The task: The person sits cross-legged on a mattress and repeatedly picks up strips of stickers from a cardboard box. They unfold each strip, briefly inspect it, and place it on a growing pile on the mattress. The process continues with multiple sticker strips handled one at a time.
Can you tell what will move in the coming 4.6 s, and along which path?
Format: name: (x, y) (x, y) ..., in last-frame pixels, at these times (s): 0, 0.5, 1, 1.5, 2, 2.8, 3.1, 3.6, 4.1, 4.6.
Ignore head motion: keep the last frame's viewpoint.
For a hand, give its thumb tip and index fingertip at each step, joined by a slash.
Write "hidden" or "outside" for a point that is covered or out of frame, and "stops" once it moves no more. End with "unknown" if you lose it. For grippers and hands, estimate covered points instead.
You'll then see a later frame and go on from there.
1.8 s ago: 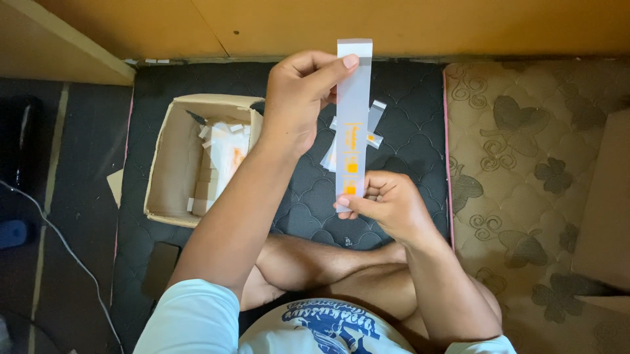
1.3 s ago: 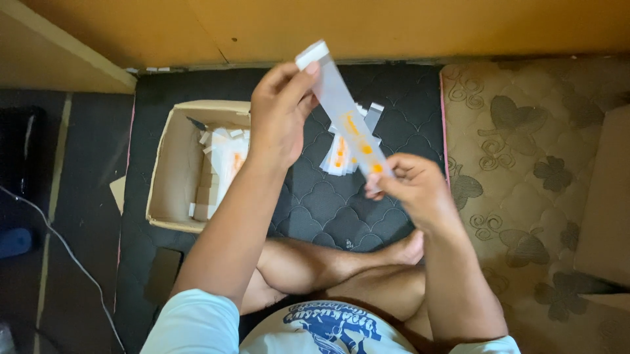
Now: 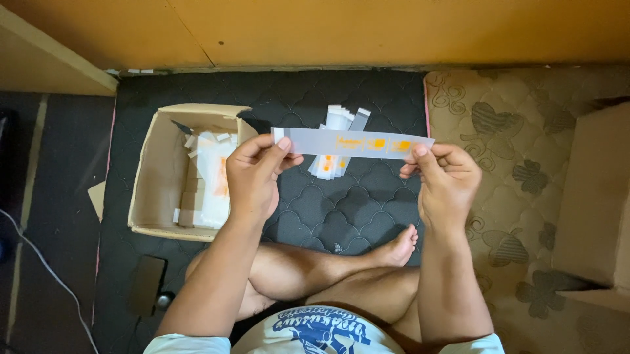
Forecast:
translucent sticker strip with orange print: (352, 143) (351, 143) (335, 142) (324, 151) (332, 148) (333, 156) (336, 152) (333, 138) stops
left hand: (281, 142)/(282, 138) (279, 142)/(280, 139) (279, 131)/(280, 126) (305, 137)/(306, 133) (325, 131)/(329, 118) (337, 121)/(336, 112) (333, 121)/(334, 105) (285, 200)/(289, 190) (184, 195)/(183, 192) (207, 201)/(207, 201)
right hand: (420, 146)/(425, 148) (418, 145)/(420, 149) (384, 157)/(389, 145) (374, 153)/(375, 148) (362, 157)/(361, 141) (368, 153)/(363, 139) (363, 155)/(362, 137) (313, 158)/(310, 155) (192, 174)/(190, 173) (219, 182)/(213, 183)

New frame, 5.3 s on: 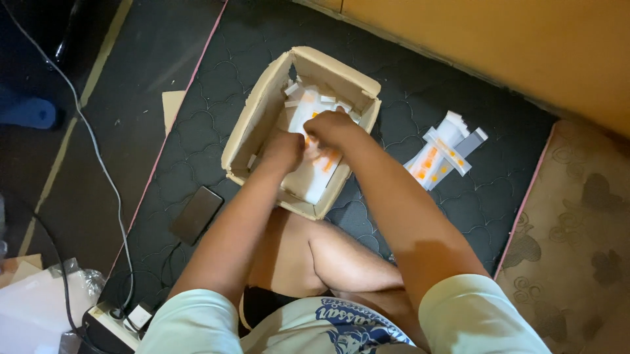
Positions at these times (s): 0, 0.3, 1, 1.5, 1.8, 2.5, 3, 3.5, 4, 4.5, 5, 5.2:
translucent sticker strip with orange print: (313, 146) (305, 133) (490, 192) (504, 193) (501, 180) (494, 185) (489, 182) (492, 182) (497, 185) stops
left hand: (295, 152)/(299, 151) (292, 141)/(296, 133) (465, 175)/(460, 171) (489, 183)/(485, 182) (483, 170)/(479, 171) (459, 157)/(450, 160) (455, 153)/(446, 156) (454, 153)/(448, 152) (456, 159)/(450, 156) (457, 164)/(457, 158) stops
right hand: (327, 139)/(318, 136) (320, 128)/(318, 128) (514, 209)/(512, 201) (497, 203)/(498, 192) (498, 188)/(498, 185) (540, 212)/(540, 205) (538, 205)/(535, 200) (545, 210)/(544, 198) (549, 211)/(552, 207) stops

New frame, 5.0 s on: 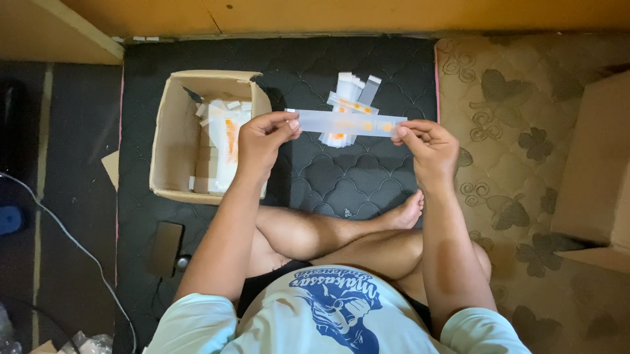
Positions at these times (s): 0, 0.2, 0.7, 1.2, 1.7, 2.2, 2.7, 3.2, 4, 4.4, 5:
translucent sticker strip with orange print: (346, 123) (346, 123) (346, 123) (348, 122) (330, 129) (339, 121) (340, 122) (345, 114) (364, 127) (362, 130) (356, 116)
left hand: (296, 124)/(295, 116) (296, 124)/(294, 116) (298, 124)/(286, 100) (302, 121)/(303, 116) (316, 123)/(317, 121) (287, 111)/(287, 109) (285, 110)/(285, 107) (290, 116)/(291, 114) (349, 183)/(351, 180) (349, 187)/(350, 184) (340, 98)/(337, 87)
right hand: (400, 131)/(404, 124) (399, 129)/(404, 122) (400, 131)/(408, 118) (409, 109)/(414, 92) (325, 121)/(326, 123) (367, 120)/(366, 115) (391, 125)/(390, 120) (393, 101)/(392, 95) (375, 71)/(373, 69) (367, 70)/(365, 70) (354, 88)/(354, 86)

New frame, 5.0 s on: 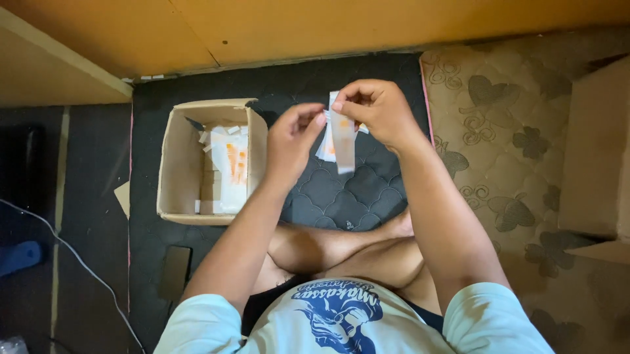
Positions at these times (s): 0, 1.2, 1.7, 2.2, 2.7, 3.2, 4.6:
translucent sticker strip with orange print: (343, 133) (349, 127) (345, 130) (347, 123) (346, 117) (346, 113) (353, 113)
left hand: (326, 117)/(323, 108) (321, 113)/(325, 114) (319, 118)/(320, 117) (287, 114)/(288, 114) (280, 109)/(281, 111) (282, 109)/(284, 108) (288, 118)/(285, 114)
right hand: (338, 107)/(338, 106) (348, 106)/(348, 104) (334, 118)/(330, 121) (367, 116)/(363, 115) (391, 111)/(389, 103) (396, 105)/(401, 99) (403, 115)/(414, 106)

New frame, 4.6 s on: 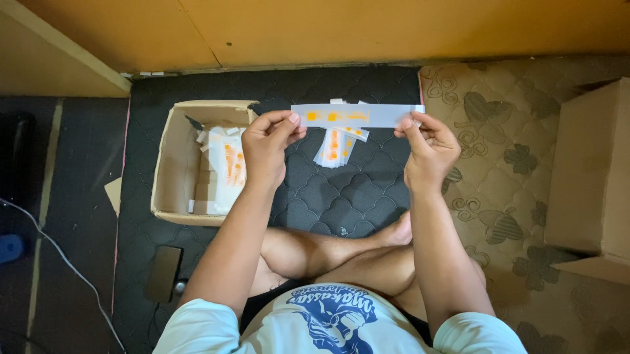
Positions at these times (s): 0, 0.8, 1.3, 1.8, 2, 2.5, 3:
translucent sticker strip with orange print: (357, 115) (359, 109) (364, 126) (371, 124) (368, 125) (378, 94) (361, 132)
left hand: (293, 117)/(290, 113) (296, 119)/(294, 115) (323, 129)/(320, 125) (317, 128)/(315, 122) (317, 129)/(315, 123) (317, 138)/(324, 128) (332, 117)/(334, 121)
right hand: (405, 120)/(416, 112) (435, 120)/(465, 103) (339, 129)/(337, 126) (371, 125)/(352, 124) (371, 126)/(351, 122) (370, 119)/(363, 116) (378, 143)/(377, 153)

